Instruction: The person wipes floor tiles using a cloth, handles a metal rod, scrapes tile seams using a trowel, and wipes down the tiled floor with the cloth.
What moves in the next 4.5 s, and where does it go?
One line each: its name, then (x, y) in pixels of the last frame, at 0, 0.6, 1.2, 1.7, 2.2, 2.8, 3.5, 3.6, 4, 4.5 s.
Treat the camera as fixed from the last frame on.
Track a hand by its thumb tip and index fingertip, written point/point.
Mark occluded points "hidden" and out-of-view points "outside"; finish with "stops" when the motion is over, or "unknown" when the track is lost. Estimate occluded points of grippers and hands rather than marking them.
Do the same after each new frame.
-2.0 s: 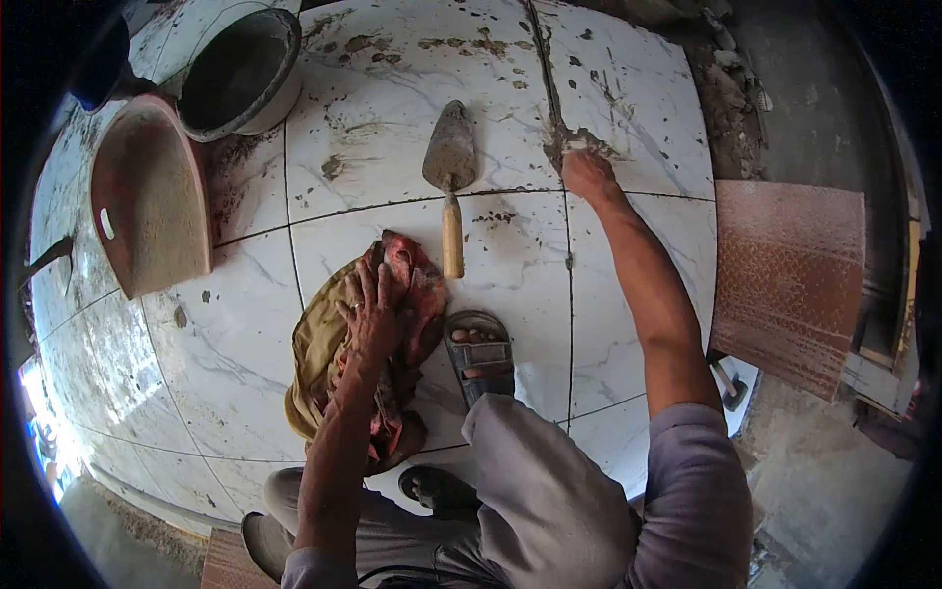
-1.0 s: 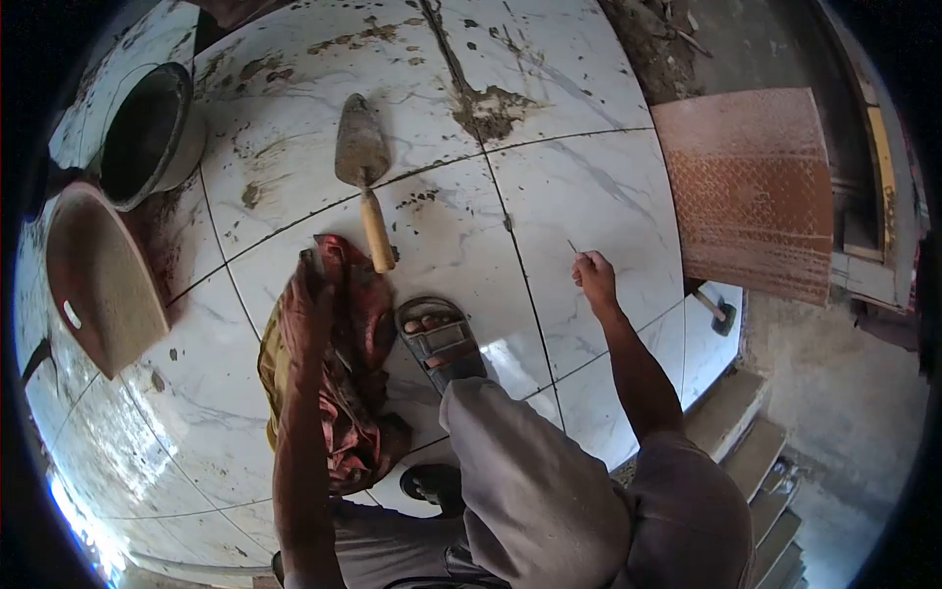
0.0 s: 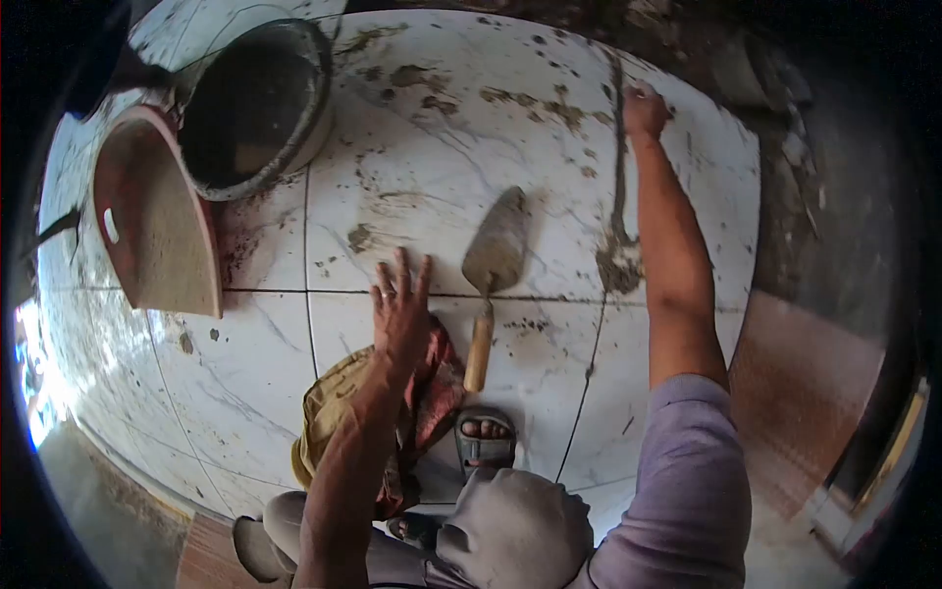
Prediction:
red and tan cloth: (386, 412) (386, 412) (386, 412) (386, 412) (390, 399) (455, 389) (573, 495) (565, 490) (559, 440) (654, 345)
wooden-handled trowel: (492, 272) (492, 272) (492, 272) (492, 272) (660, 390) (674, 410) stops
small thin metal rod: hidden (612, 52) (659, 356) (645, 511) (645, 511) (645, 511) hidden hidden hidden hidden
left hand: (411, 311)/(423, 257) (418, 320)/(420, 258) (424, 314)/(428, 260) (408, 371)/(400, 323) (403, 419)/(401, 387) (406, 502)/(408, 434) (436, 378)/(432, 333) (427, 393)/(428, 340) stops
right hand: (624, 81)/(635, 82) (630, 50)/(640, 61) (669, 353)/(666, 350) (487, 404)/(524, 370) (634, 421)/(652, 411) (477, 541)/(451, 456) (569, 520)/(579, 501) (542, 524)/(554, 506) (535, 475)/(547, 454) (681, 357)/(676, 334)

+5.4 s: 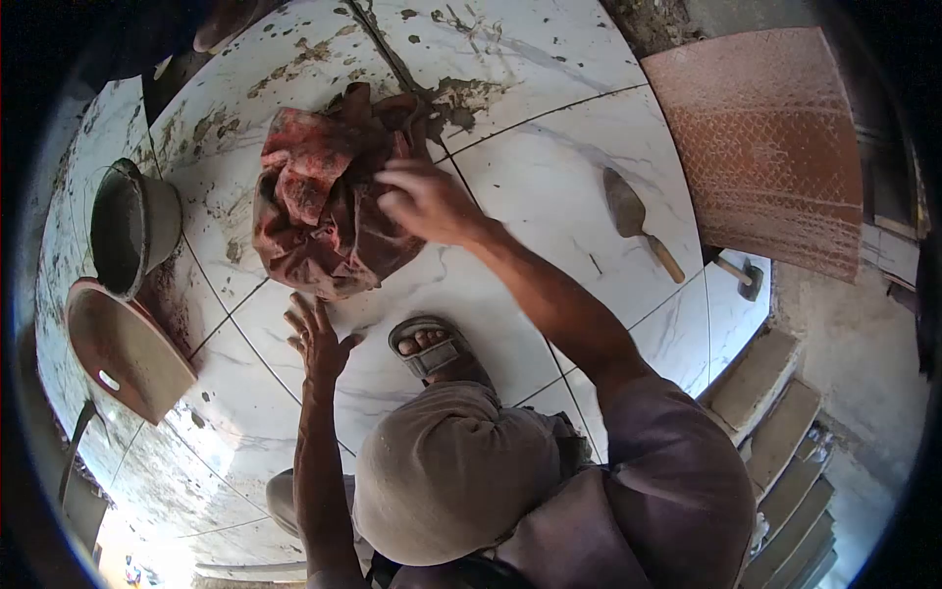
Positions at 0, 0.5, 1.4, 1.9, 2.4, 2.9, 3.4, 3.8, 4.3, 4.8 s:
red and tan cloth: (339, 194) (339, 194) (339, 194) (454, 214) (409, 121) (405, 51) (357, 59) (396, 137) (372, 82) (347, 35)
small thin metal rod: hidden (454, 152) (612, 267) stops
right hand: (388, 202)/(385, 177) (465, 159)/(460, 150) (364, 284)/(356, 215) (526, 227)/(529, 192) (422, 145)/(428, 113) (455, 74)/(477, 55) (367, 76)/(377, 58) (423, 178)/(434, 145) (394, 117)/(403, 109) (363, 53)/(377, 43)

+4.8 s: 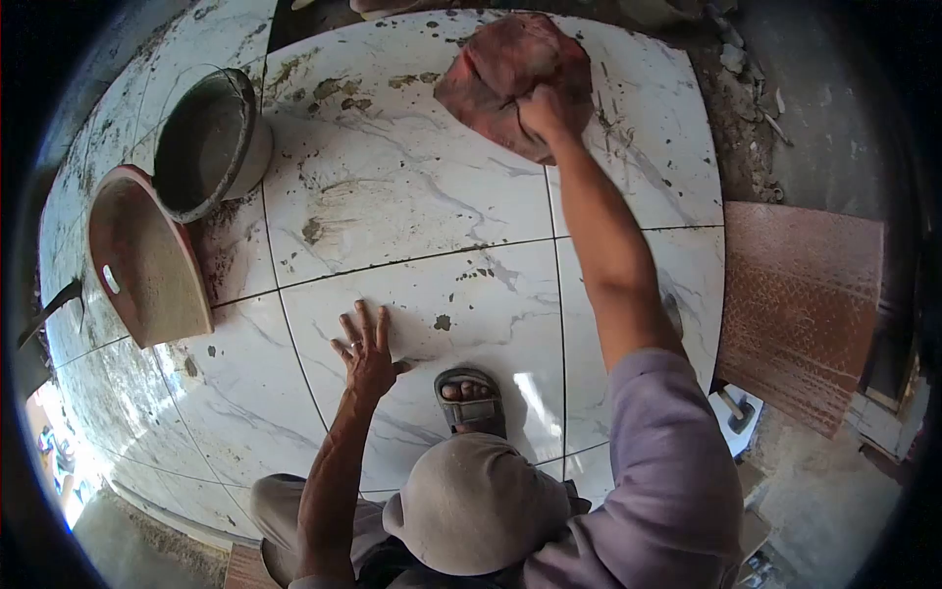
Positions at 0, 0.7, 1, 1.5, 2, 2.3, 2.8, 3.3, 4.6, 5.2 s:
red and tan cloth: (518, 82) (430, 252) (427, 168) (359, 266) (551, 245) (353, 276) (360, 288) (257, 322) (264, 264) (271, 307)
right hand: (521, 106)/(533, 102) (444, 274)/(453, 248) (491, 174)/(484, 168) (379, 286)/(383, 253) (544, 265)/(559, 238) (384, 291)/(382, 257) (370, 277)/(369, 251) (297, 300)/(281, 281) (288, 311)/(272, 285) (304, 367)/(303, 357)

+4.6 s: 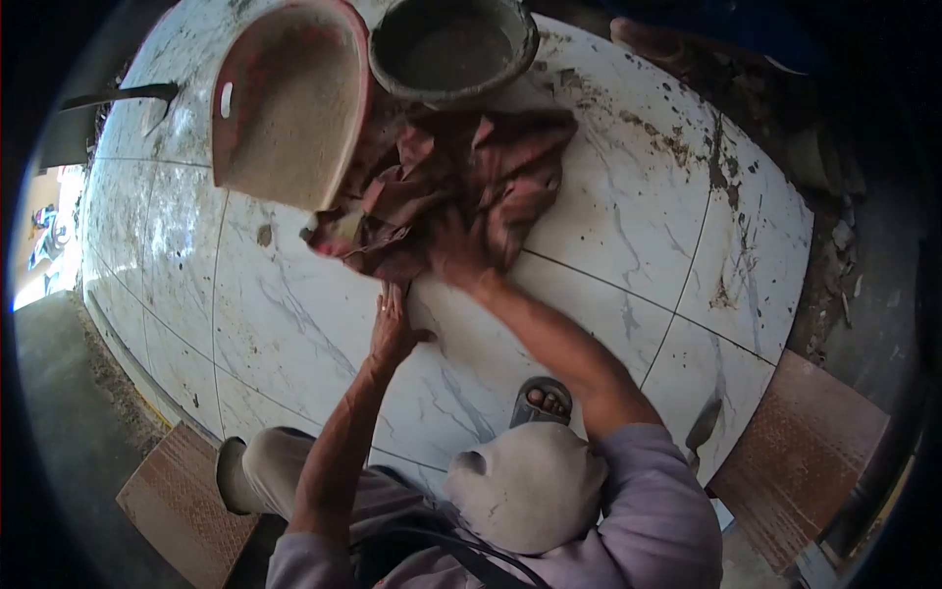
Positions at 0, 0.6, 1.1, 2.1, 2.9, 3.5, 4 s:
red and tan cloth: (446, 188) (432, 227) (477, 194) (507, 175) (630, 269) (698, 282) (610, 224)
left hand: (429, 338)/(398, 273) (432, 344)/(399, 292) (391, 389)/(339, 347) (347, 372)/(340, 341) (344, 363)/(347, 347) (375, 360)/(367, 360) (367, 360)/(343, 340)
right hand: (433, 245)/(431, 212) (414, 305)/(416, 295) (457, 267)/(459, 259) (481, 231)/(483, 219) (571, 289)/(579, 297) (654, 296)/(667, 286) (608, 266)/(617, 253)

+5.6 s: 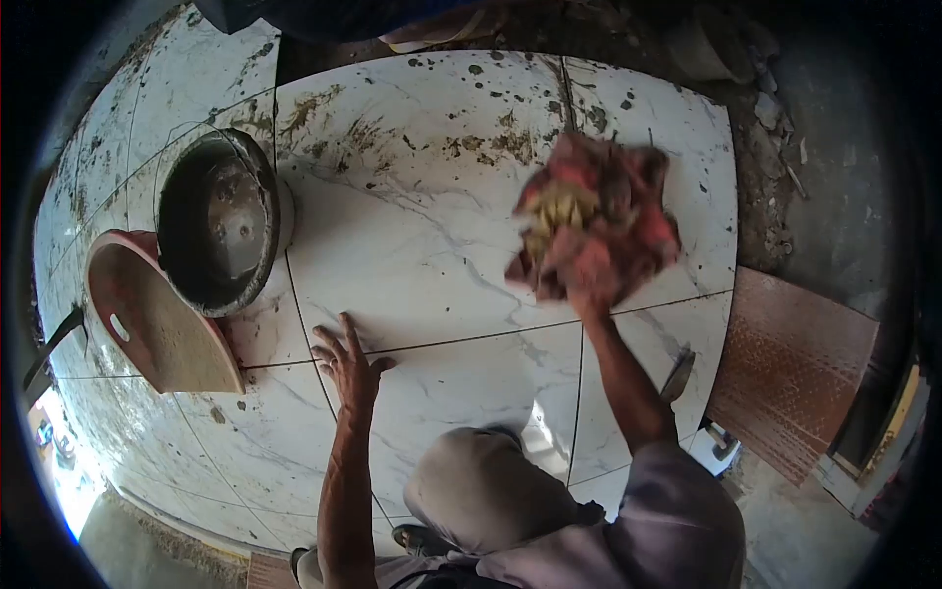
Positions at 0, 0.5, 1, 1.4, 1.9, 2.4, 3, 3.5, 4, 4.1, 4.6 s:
red and tan cloth: (593, 221) (670, 78) (665, 325) (591, 303) (463, 200) stops
small thin metal rod: hidden hidden hidden hidden hidden hidden (650, 222) (547, 394) (555, 383) (588, 351) hidden
left hand: (388, 364)/(342, 315) (389, 365)/(342, 315) (392, 362)/(340, 312) (391, 365)/(340, 314) (390, 365)/(340, 314) (389, 366)/(340, 314) (392, 366)/(337, 315) (536, 399)/(539, 378) (546, 388)/(543, 366) (537, 379)/(525, 346) (508, 381)/(498, 349)
right hand: (567, 275)/(577, 242) (706, 94)/(708, 89) (687, 360)/(687, 346) (565, 341)/(575, 324) (599, 113)/(586, 104) (634, 112)/(630, 107) (645, 222)/(650, 209) (568, 401)/(571, 395) (570, 390)/(568, 382) (599, 360)/(598, 353) (785, 393)/(794, 384)

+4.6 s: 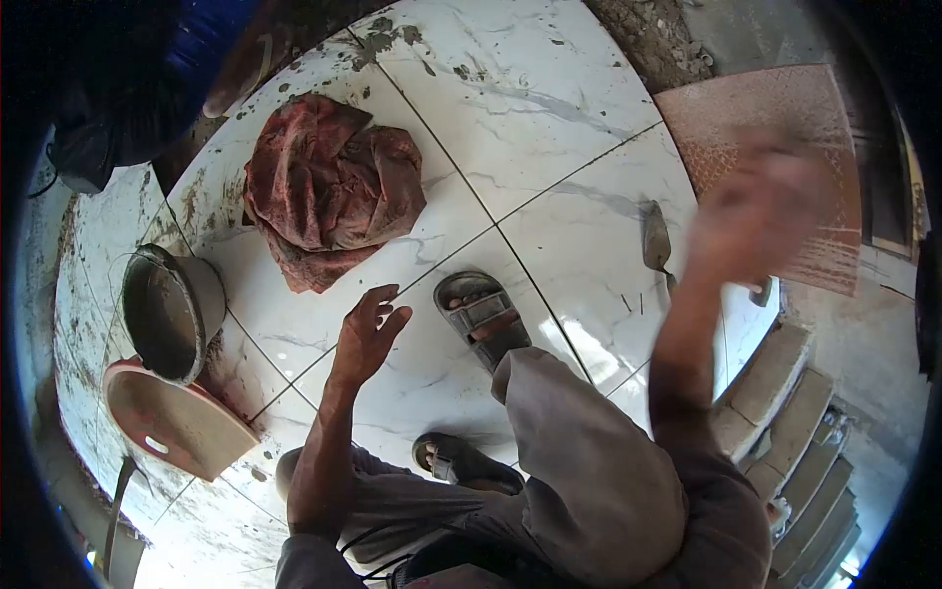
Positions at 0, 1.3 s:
left hand: (407, 314)/(393, 290) (445, 327)/(442, 325)
right hand: (716, 154)/(716, 133) (462, 327)/(462, 320)

